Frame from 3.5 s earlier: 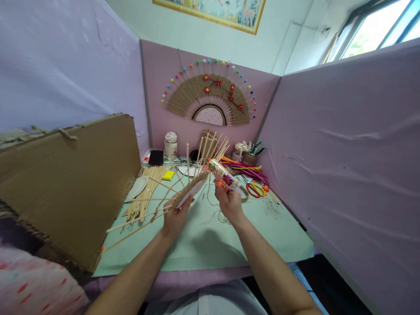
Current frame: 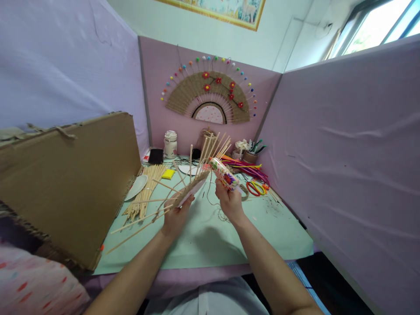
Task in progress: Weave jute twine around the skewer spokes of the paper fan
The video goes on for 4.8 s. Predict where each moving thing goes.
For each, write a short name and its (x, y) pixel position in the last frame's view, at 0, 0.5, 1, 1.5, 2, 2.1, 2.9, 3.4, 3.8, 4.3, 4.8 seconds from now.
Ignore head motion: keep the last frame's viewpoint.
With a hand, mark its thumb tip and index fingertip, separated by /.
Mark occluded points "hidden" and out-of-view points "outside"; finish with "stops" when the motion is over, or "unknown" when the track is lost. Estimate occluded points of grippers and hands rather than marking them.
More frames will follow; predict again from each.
paper fan with skewer spokes: (191, 184) (186, 182) (192, 192) (210, 197) (214, 198) stops
floral hot glue gun: (224, 173) (250, 181) (268, 206) (274, 209) stops
loose jute twine strand: (213, 202) (213, 202) (213, 202) (227, 203) (236, 195) (236, 195) (248, 189) (265, 185) (267, 185) (255, 187) (237, 192)
left hand: (191, 197)/(191, 189) (189, 194)/(189, 190) (194, 199)/(195, 187) (199, 210)/(201, 192) (201, 211)/(204, 193) (201, 211)/(204, 193) (200, 210)/(204, 193) (201, 210)/(204, 193) (199, 207)/(204, 192) (201, 210)/(206, 194) (203, 213)/(206, 195)
right hand: (217, 181)/(211, 184) (246, 187)/(247, 187) (260, 203)/(267, 196) (232, 193)/(231, 193) (243, 187)/(242, 192) (242, 186)/(241, 191) (251, 185)/(254, 186) (269, 181)/(276, 178) (271, 182)/(276, 180) (260, 183)/(264, 183) (238, 182)/(241, 184)

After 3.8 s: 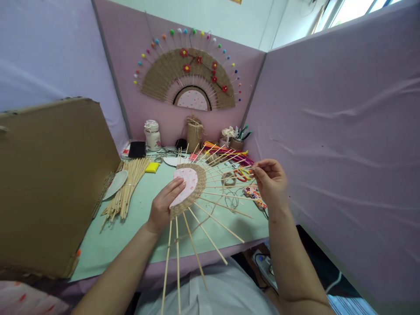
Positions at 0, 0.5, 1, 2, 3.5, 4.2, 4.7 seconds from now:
floral hot glue gun: (256, 196) (256, 196) (256, 196) (256, 196) (248, 174) (229, 169) (227, 170)
loose jute twine strand: (249, 171) (238, 174) (222, 181) (230, 181) (231, 202) stops
right hand: (253, 168)/(258, 165) (243, 169)/(247, 169) (222, 171)/(226, 172) (237, 174)/(235, 176) (246, 177)/(251, 186) (227, 170)/(236, 180) (227, 172)/(236, 181)

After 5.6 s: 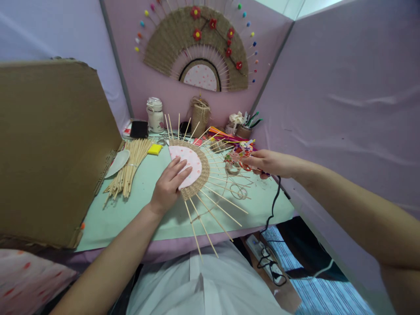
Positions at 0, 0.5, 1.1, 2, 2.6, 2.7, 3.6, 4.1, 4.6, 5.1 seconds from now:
paper fan with skewer spokes: (199, 165) (199, 166) (200, 166) (200, 166) (200, 167) (200, 167) (203, 171) stops
floral hot glue gun: (241, 155) (240, 155) (240, 155) (240, 156) (277, 158) (268, 171) (268, 177) (267, 185) stops
loose jute twine strand: (235, 189) (235, 189) (235, 189) (235, 189) (235, 189) (235, 189) (234, 176) (230, 174) (230, 174) (229, 171)
right hand: (238, 159)/(246, 169) (238, 159)/(246, 170) (237, 162)/(248, 170) (237, 161)/(247, 170) (271, 161)/(275, 171) (265, 173)/(268, 177) (236, 162)/(233, 161) (233, 159)/(230, 162) (230, 161)/(229, 164) (231, 158)/(229, 160)

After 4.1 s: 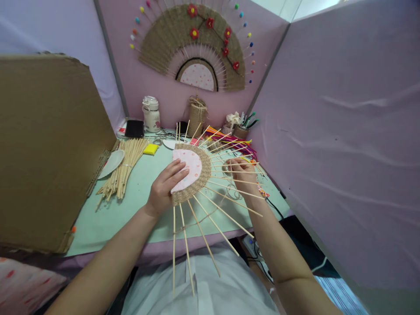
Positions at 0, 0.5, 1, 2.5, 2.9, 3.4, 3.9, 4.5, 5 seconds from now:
paper fan with skewer spokes: (200, 173) (200, 174) (200, 174) (197, 171) (199, 172) (200, 174) (190, 167) (166, 153) (167, 153)
floral hot glue gun: (262, 190) (262, 190) (262, 190) (262, 190) (262, 190) (262, 190) (262, 190) (262, 190) (256, 181)
loose jute twine strand: (227, 175) (227, 175) (226, 171) (240, 153) (249, 146) (248, 147) (219, 162) (223, 162) (208, 174)
left hand: (188, 187)/(190, 171) (189, 188)/(191, 171) (188, 188)/(190, 170) (183, 186)/(186, 169) (184, 188)/(187, 170) (185, 191)/(188, 172) (180, 182)/(182, 166) (170, 166)/(166, 160) (171, 166)/(166, 160)
right hand: (230, 160)/(226, 162) (227, 162)/(226, 164) (228, 159)/(225, 161) (240, 150)/(240, 149) (249, 144)/(251, 140) (248, 142)/(249, 141) (220, 150)/(219, 154) (242, 157)/(240, 156) (250, 187)/(256, 181)

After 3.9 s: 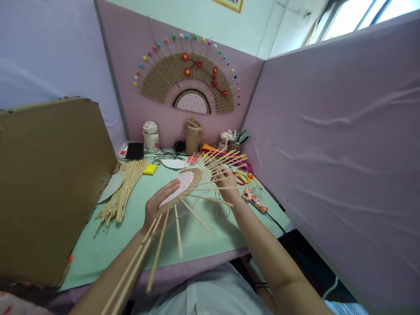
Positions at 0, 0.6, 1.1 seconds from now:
paper fan with skewer spokes: (188, 186) (165, 174) (166, 174)
loose jute twine strand: (215, 179) (219, 179) (205, 191)
left hand: (178, 202)/(180, 185) (169, 187)/(165, 180) (170, 186)/(165, 181)
right hand: (215, 167)/(215, 171) (236, 173)/(235, 172) (249, 202)/(255, 195)

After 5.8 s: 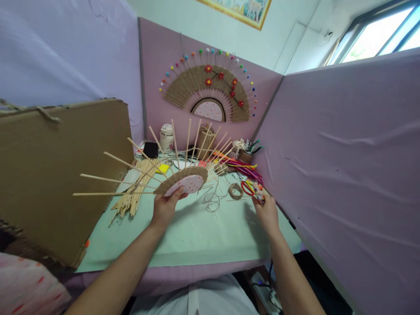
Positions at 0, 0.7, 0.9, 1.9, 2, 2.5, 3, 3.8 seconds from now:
paper fan with skewer spokes: (180, 175) (185, 176) (185, 176) (185, 177) (186, 177) (185, 176) (197, 185) (218, 207)
loose jute twine strand: (211, 198) (227, 164) (221, 162) (222, 163) (222, 164) (228, 166) (221, 186) (234, 193)
left hand: (183, 187)/(180, 182) (186, 190)/(182, 183) (186, 190)/(183, 184) (187, 190)/(184, 184) (187, 191)/(184, 184) (187, 191)/(183, 184) (190, 197)/(190, 184) (203, 220)/(209, 202)

